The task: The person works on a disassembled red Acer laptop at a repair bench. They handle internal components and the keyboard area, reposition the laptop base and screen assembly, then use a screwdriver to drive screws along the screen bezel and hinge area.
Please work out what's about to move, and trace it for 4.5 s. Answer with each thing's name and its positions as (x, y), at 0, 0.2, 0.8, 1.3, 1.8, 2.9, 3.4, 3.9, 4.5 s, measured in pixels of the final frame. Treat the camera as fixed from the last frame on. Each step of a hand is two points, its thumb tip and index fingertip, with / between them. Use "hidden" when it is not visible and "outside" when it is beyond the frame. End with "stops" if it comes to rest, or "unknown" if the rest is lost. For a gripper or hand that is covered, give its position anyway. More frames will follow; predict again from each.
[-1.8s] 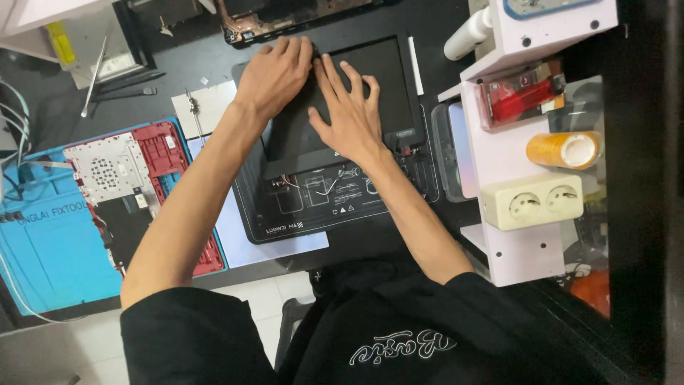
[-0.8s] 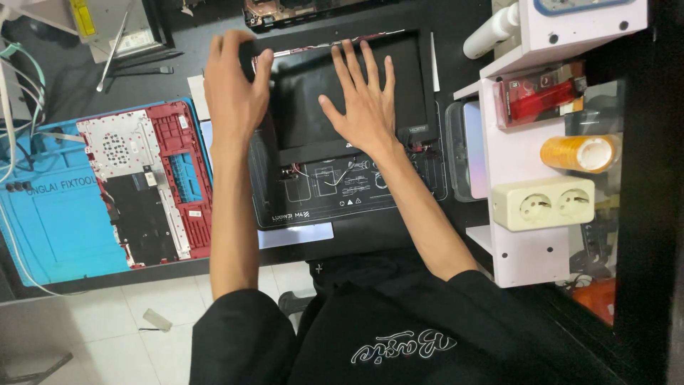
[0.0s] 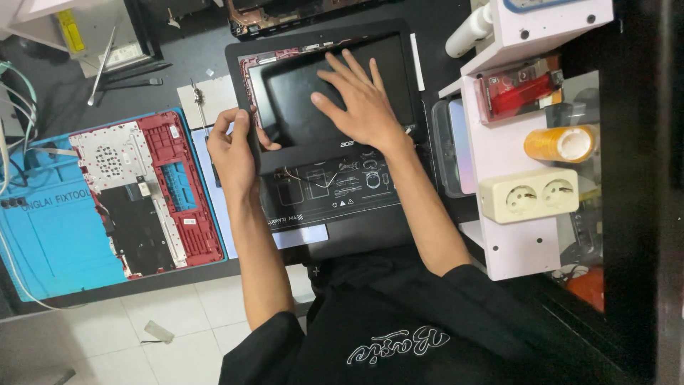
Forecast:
black Acer screen bezel: (325, 94) (323, 92) (301, 81) (298, 59) (301, 53) (149, 191) (145, 192) (147, 195) (153, 190)
left hand: (239, 112)/(252, 115) (236, 111)/(249, 113) (203, 131)/(196, 109) (204, 133)/(198, 118) (217, 149)/(212, 135) (201, 259)/(206, 258) (195, 260)/(202, 261) (190, 262)/(198, 262) (198, 238)/(217, 239)
right hand: (315, 100)/(322, 75) (330, 153)/(344, 129) (355, 140)/(361, 110) (409, 98)/(408, 78) (415, 89)/(411, 77) (151, 118)/(134, 109) (149, 112)/(137, 103) (151, 116)/(142, 104) (226, 94)/(215, 69)

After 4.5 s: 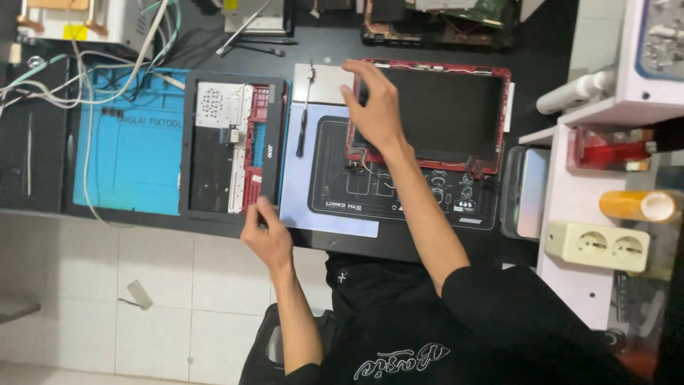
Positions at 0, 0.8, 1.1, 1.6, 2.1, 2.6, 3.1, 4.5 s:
left hand: (261, 199)/(273, 207) (376, 129)/(372, 101) (355, 111)/(358, 91) (347, 104)/(353, 94) (348, 105)/(351, 93) (341, 102)/(342, 89) (341, 104)/(342, 90) (312, 124)/(303, 124)
right hand: (344, 88)/(347, 66) (449, 147)/(483, 108) (469, 137)/(494, 109) (482, 137)/(505, 107) (517, 122)/(506, 110) (505, 132)/(506, 113) (506, 135)/(501, 112) (487, 151)/(489, 122)

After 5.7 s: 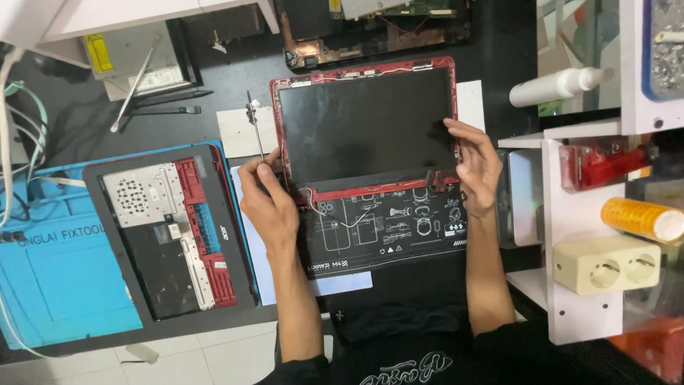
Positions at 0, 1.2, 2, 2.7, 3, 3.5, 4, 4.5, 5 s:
dark blue-handled screwdriver: (261, 152) (260, 110) (250, 108) (247, 109) (243, 99) (397, 132) hidden hidden hidden
left hand: (263, 166)/(265, 161) (260, 113)/(264, 110) (247, 116)/(251, 118) (244, 117)/(250, 120) (241, 115)/(247, 118) (396, 131)/(401, 120) (455, 127)/(451, 127) (463, 119)/(459, 121) (479, 122)/(480, 128)
right hand: (460, 168)/(455, 129) (523, 146)/(461, 119) (518, 153)/(465, 123) (516, 152)/(468, 122) (519, 145)/(473, 121) (471, 153)/(472, 113) (521, 129)/(473, 109) (520, 130)/(470, 110) (516, 131)/(479, 102)

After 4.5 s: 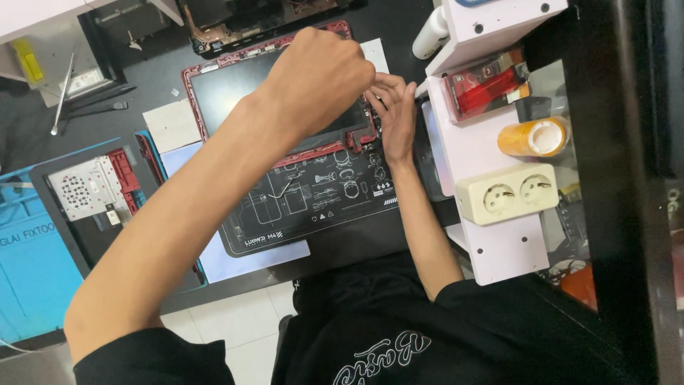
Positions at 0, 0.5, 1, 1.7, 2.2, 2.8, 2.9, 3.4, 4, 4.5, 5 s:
left hand: (340, 82)/(335, 84) (361, 83)/(360, 88) (350, 89)/(360, 79) (369, 92)/(370, 85) (380, 89)/(379, 84) (383, 84)/(385, 71) (380, 91)/(377, 87) (396, 89)/(394, 82) (380, 85)/(381, 81) (373, 86)/(373, 73) (309, 99)/(297, 100)
right hand: (417, 86)/(376, 77) (418, 88)/(385, 69) (416, 91)/(379, 80) (388, 93)/(372, 94) (396, 96)/(375, 88) (400, 97)/(379, 86) (399, 97)/(378, 89) (390, 100)/(381, 88) (396, 98)/(375, 100) (389, 102)/(378, 88) (374, 113)/(379, 89)

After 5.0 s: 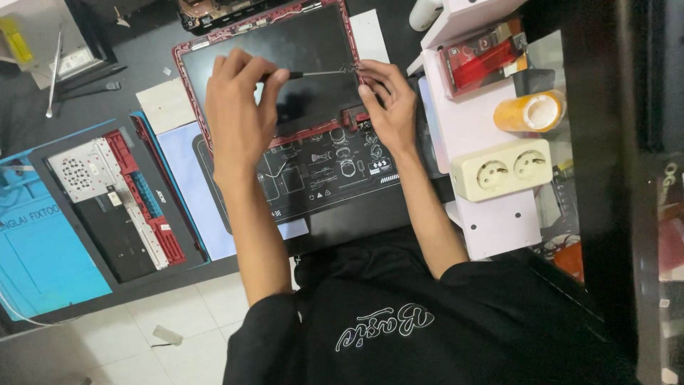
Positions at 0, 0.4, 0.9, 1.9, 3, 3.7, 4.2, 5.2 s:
dark blue-handled screwdriver: (298, 74) (295, 100) (296, 101) (293, 99) (292, 98) (274, 92) (329, 76) (359, 76)
left hand: (289, 74)/(276, 75) (277, 101)/(277, 104) (281, 101)/(278, 105) (275, 102)/(274, 104) (277, 103)/(275, 105) (261, 90)/(249, 90) (331, 68)/(328, 66) (364, 77)/(361, 79)
right hand: (362, 90)/(366, 63) (361, 89)/(360, 72) (365, 84)/(371, 71) (382, 68)/(370, 57) (377, 82)/(369, 65) (379, 79)/(370, 69) (387, 76)/(372, 69) (386, 76)/(372, 67)

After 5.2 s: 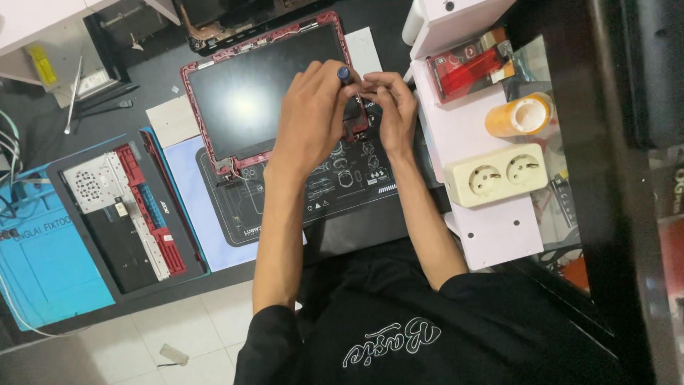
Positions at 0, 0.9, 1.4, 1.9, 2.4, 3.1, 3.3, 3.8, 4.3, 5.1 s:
dark blue-handled screwdriver: (348, 86) (347, 87) (355, 94) (353, 95) (354, 92) (349, 62) (353, 56) (351, 55) (349, 65) (343, 58)
left hand: (353, 86)/(351, 88) (356, 81)/(358, 94) (350, 66)/(366, 83) (346, 71)/(354, 82) (351, 73)/(361, 76) (376, 51)/(365, 46) (373, 44)/(364, 54) (367, 54)/(359, 51) (359, 69)/(349, 63) (346, 56)/(356, 48)

